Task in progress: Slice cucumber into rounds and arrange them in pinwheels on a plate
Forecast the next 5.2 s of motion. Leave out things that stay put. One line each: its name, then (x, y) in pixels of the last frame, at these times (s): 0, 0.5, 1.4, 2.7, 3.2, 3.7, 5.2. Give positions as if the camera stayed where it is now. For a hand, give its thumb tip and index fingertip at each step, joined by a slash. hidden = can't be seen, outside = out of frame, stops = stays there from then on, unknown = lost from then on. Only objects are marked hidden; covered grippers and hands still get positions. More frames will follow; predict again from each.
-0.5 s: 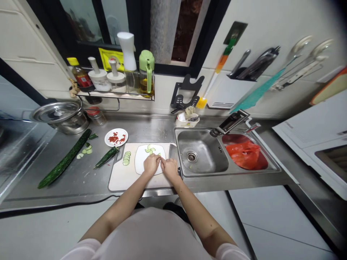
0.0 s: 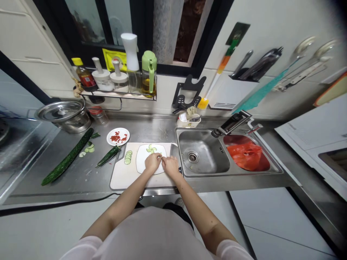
thin cucumber slice: hidden hidden (126, 162) (147, 151) (150, 150) (150, 151) (160, 155)
left hand: (160, 157)/(161, 156) (136, 160)/(135, 157) (128, 162)/(123, 163) (144, 151)/(143, 149) (150, 151)/(149, 147) (151, 153)/(149, 145) (158, 156)/(158, 155)
right hand: (163, 160)/(163, 160) (173, 157)/(171, 154) (170, 163)/(167, 161) (151, 152)/(150, 153) (153, 153)/(152, 154) (152, 154)/(152, 156) (163, 155)/(162, 155)

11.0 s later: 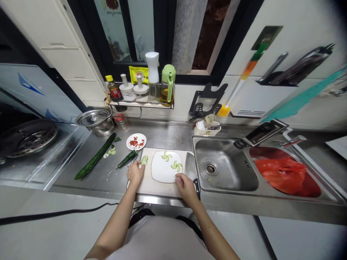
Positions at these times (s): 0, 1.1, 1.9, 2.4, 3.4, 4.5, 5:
thin cucumber slice: (142, 164) (160, 160) (165, 157) (165, 157) (167, 169) (166, 172) (166, 173)
left hand: (144, 164)/(140, 164) (161, 161)/(158, 160) (163, 158)/(163, 159) (165, 160)/(163, 159) (168, 171)/(166, 167) (163, 173)/(165, 168) (163, 173)/(167, 169)
right hand: (177, 178)/(176, 177) (163, 160)/(161, 159) (170, 161)/(164, 161) (169, 162)/(165, 160) (169, 173)/(168, 174) (169, 173)/(167, 174) (169, 176)/(168, 177)

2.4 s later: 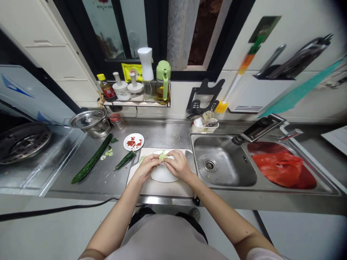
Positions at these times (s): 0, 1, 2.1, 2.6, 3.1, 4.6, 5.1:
thin cucumber slice: (162, 157) (166, 169) (165, 172) (165, 173) (164, 174) stops
left hand: (162, 160)/(161, 159) (167, 171)/(164, 167) (162, 173)/(164, 167) (162, 173)/(166, 168) (162, 174)/(164, 169) (147, 168)/(147, 165) (142, 163)/(138, 161)
right hand: (167, 162)/(163, 160) (168, 173)/(167, 174) (168, 173)/(166, 174) (168, 175)/(167, 177) (167, 176)/(167, 178) (172, 173)/(169, 172) (175, 174)/(172, 173)

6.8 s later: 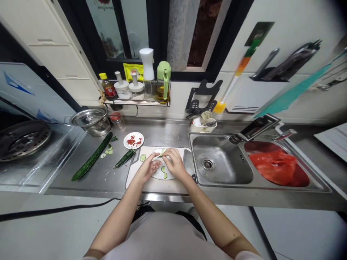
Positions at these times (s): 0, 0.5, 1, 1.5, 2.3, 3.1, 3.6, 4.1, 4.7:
thin cucumber slice: (160, 155) (161, 157) (160, 156) (161, 156) (164, 170) stops
left hand: (156, 152)/(161, 154) (160, 158)/(159, 150) (161, 158)/(157, 148) (162, 159)/(160, 152) (162, 173)/(162, 171) stops
right hand: (164, 157)/(161, 156) (164, 160)/(161, 159) (163, 160)/(163, 162) (164, 161)/(163, 163) (167, 171)/(166, 171) stops

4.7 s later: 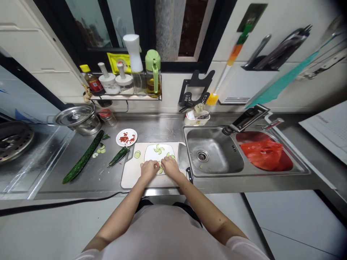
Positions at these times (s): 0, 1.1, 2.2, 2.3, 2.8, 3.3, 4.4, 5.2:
thin cucumber slice: (137, 155) (137, 155) (137, 155) (137, 155) (134, 156) (135, 155) (149, 152) (148, 150)
left hand: (158, 167)/(159, 168) (158, 167)/(158, 167) (137, 156)/(134, 156) (137, 156)/(135, 155) (134, 157)/(134, 154) (135, 155)/(137, 153) (151, 153)/(149, 148) (151, 152)/(148, 147)
right hand: (162, 163)/(162, 164) (162, 165)/(162, 167) (168, 163)/(166, 163) (169, 163)/(166, 163) (169, 161)/(166, 162) (166, 159)/(164, 159) (153, 154)/(152, 155) (151, 154)/(152, 157)

